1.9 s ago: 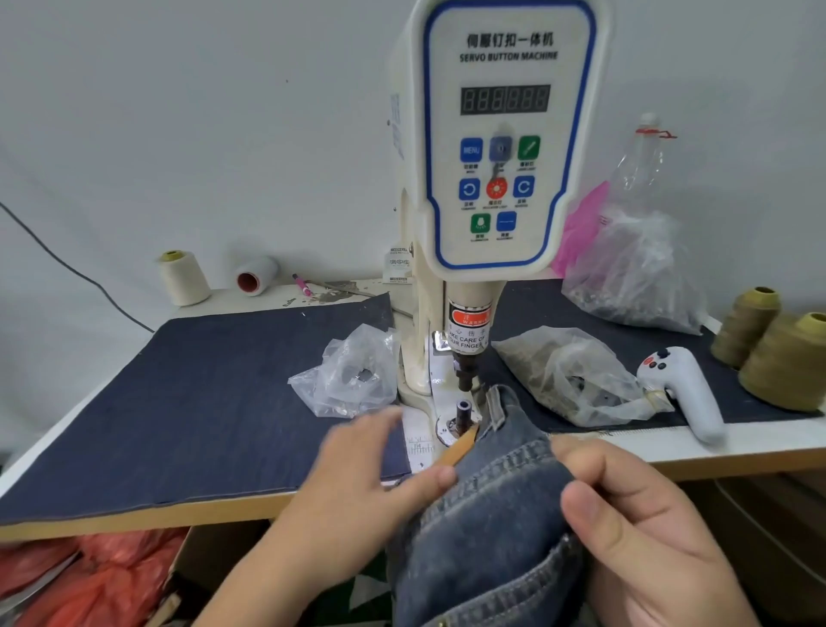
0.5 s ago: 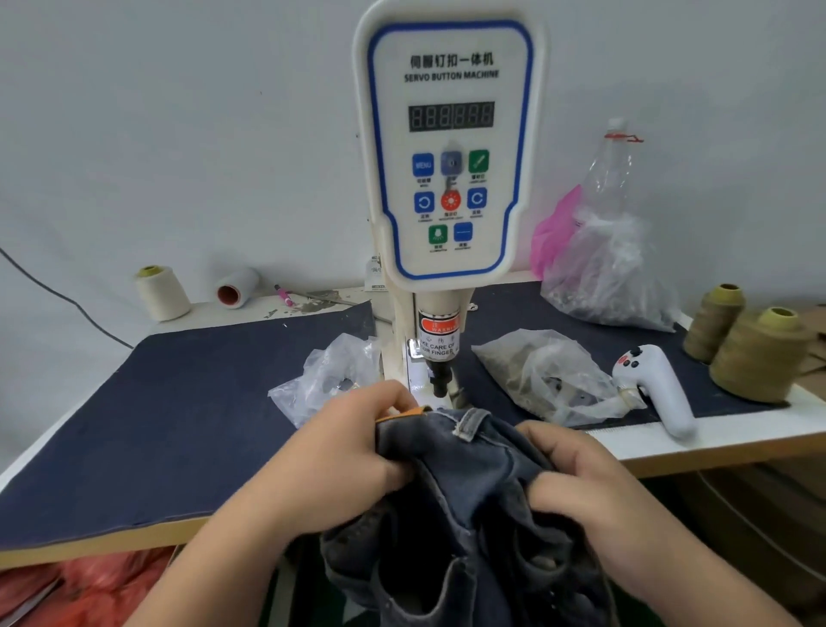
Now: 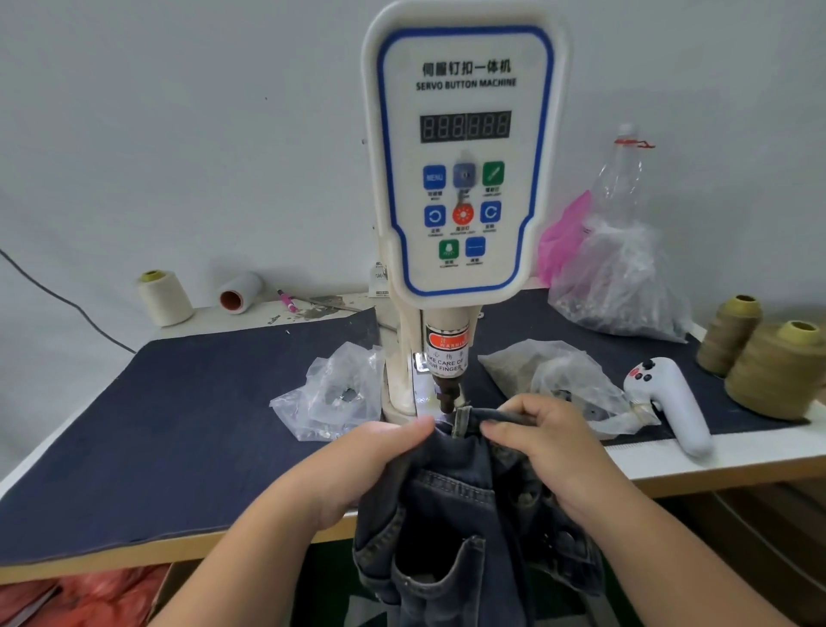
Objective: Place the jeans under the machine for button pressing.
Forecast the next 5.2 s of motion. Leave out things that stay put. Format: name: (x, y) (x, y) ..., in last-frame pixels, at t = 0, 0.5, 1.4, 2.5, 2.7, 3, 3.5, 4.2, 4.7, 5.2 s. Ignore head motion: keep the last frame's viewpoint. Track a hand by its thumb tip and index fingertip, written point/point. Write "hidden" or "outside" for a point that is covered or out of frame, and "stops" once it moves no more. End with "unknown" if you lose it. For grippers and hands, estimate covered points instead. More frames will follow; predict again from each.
blue denim jeans: (462, 524) (450, 506) (461, 501) (439, 497) stops
left hand: (439, 422)/(453, 454) (436, 409)/(424, 435) (441, 465)/(427, 481) (415, 419)/(402, 454) (415, 422)/(398, 455) (415, 422)/(402, 455) (414, 420)/(406, 454) stops
right hand: (477, 429)/(486, 433) (466, 395)/(479, 414) (465, 418)/(461, 374) (456, 405)/(456, 380) stops

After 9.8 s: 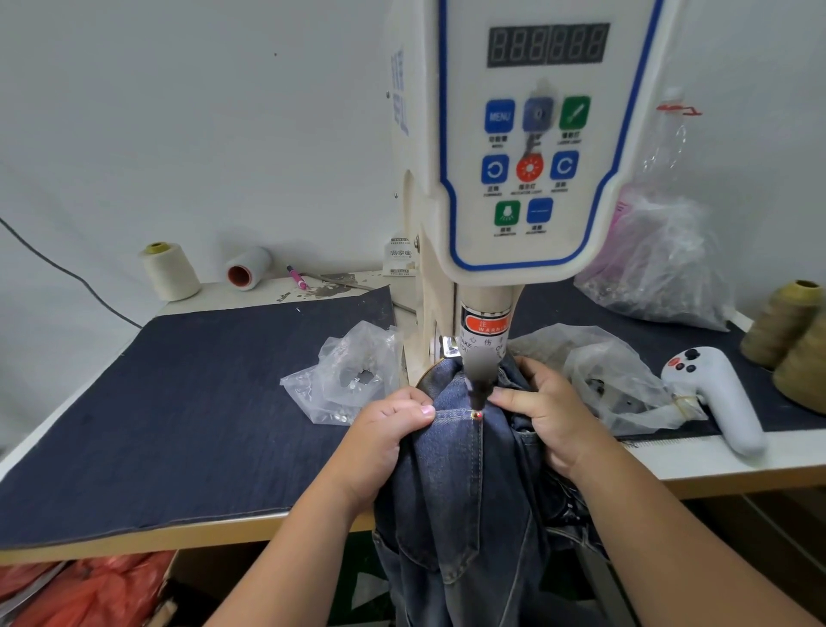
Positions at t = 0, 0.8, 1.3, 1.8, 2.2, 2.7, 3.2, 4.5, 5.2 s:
blue denim jeans: (467, 495) (467, 483) (468, 487) (488, 500) (500, 515) (494, 533) (491, 555) (458, 538) (387, 516)
left hand: (435, 410)/(433, 427) (433, 409)/(429, 434) (437, 407)/(434, 434) (428, 496)/(426, 452) (436, 501)/(405, 442) (428, 469)/(443, 488) (476, 579)/(480, 558) (410, 505)/(380, 530) (246, 364)/(288, 338)
right hand: (483, 395)/(482, 367) (481, 395)/(480, 368) (485, 393)/(484, 368) (518, 408)/(500, 377) (540, 445)/(513, 410) (556, 454)/(555, 423) (517, 487)/(516, 473) (507, 444)/(536, 439) (481, 563)/(459, 500)

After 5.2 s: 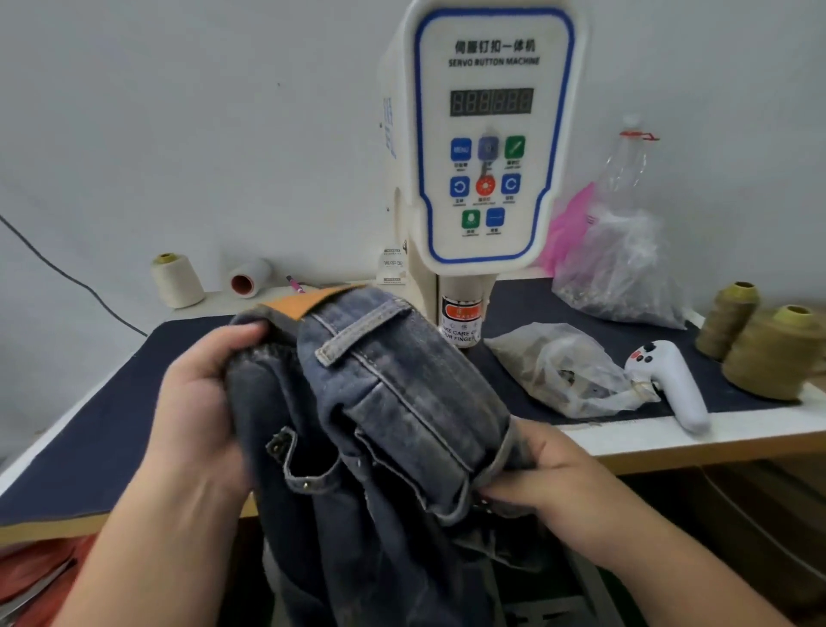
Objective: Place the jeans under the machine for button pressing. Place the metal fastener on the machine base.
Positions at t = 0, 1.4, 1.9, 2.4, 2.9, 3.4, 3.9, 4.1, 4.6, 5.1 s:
blue denim jeans: (381, 459) (486, 493) (487, 500) (451, 501) (460, 492) (478, 489) (463, 484) (463, 487) (461, 490) (453, 495)
left hand: (269, 339)/(302, 318) (456, 470)/(442, 503) (439, 440)/(417, 478) (482, 469)/(477, 503) (472, 483)/(428, 510) (465, 477)/(418, 502) (453, 477)/(403, 505) (454, 484)/(406, 508) (446, 493)/(393, 515) (436, 496)/(385, 523)
right hand: (456, 497)/(440, 455) (549, 412)/(530, 382) (576, 441)/(541, 412) (468, 510)/(471, 496) (506, 503)/(513, 497) (592, 380)/(572, 376) (573, 372)/(556, 377) (571, 376)/(547, 379) (567, 379)/(555, 388) (565, 366)/(569, 383)

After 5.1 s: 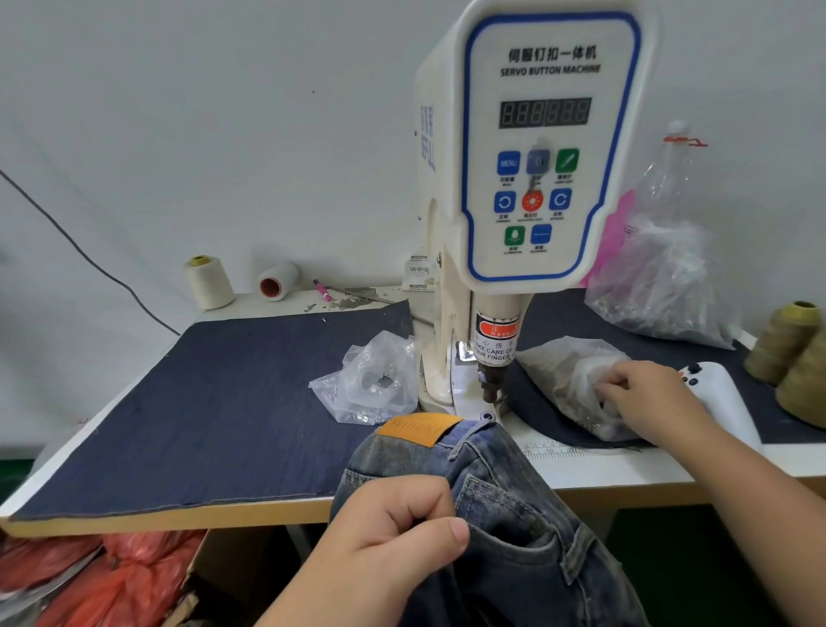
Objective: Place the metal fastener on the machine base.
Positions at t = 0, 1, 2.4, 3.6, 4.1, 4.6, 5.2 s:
blue denim jeans: (490, 533) (469, 545) (445, 544) (462, 557) (452, 535) (437, 550) (442, 557)
left hand: (472, 533)/(417, 558) (458, 547)/(401, 570) (436, 541)/(382, 566) (427, 397)/(431, 414) (378, 375)/(387, 380) (361, 371)/(371, 375) (368, 373)/(375, 365)
right hand: (601, 386)/(606, 404) (489, 396)/(500, 408) (503, 405)/(500, 400) (519, 542)/(506, 516) (490, 561)/(474, 542) (475, 578)/(463, 569) (488, 585)/(469, 569)

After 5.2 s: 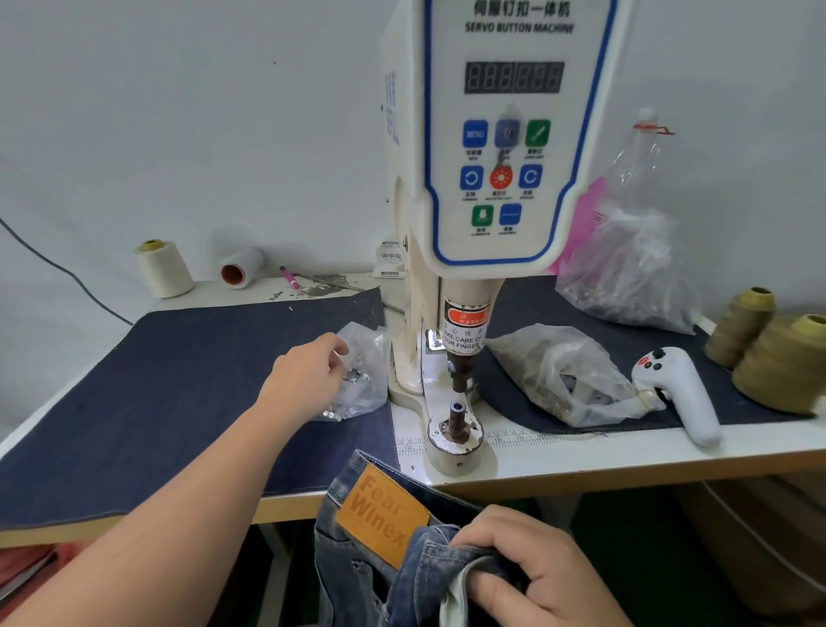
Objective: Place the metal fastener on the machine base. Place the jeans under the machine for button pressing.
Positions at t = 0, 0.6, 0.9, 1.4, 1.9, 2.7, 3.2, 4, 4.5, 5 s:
blue denim jeans: (407, 556) (416, 577) (424, 576) (431, 580) (466, 568) (468, 554) (457, 517) (465, 506) (457, 501) (456, 506)
small metal fastener: hidden (428, 391) (456, 397) (457, 397) (458, 407) (458, 407) (458, 407) hidden hidden hidden
left hand: (335, 363)/(343, 355) (427, 393)/(432, 393) (454, 393)/(444, 377) (449, 398)/(453, 360) (450, 576)/(440, 508) (454, 500)/(442, 500) (430, 423)/(420, 433) (429, 397)/(423, 418) (434, 400)/(431, 415) (434, 404)/(431, 419)
right hand: (455, 582)/(435, 568) (456, 585)/(439, 571) (454, 582)/(436, 561) (470, 580)/(447, 558) (479, 490)/(476, 451) (477, 499)/(486, 510) (481, 412)/(499, 449) (477, 415)/(474, 436) (480, 406)/(484, 429) (483, 410)/(489, 430)

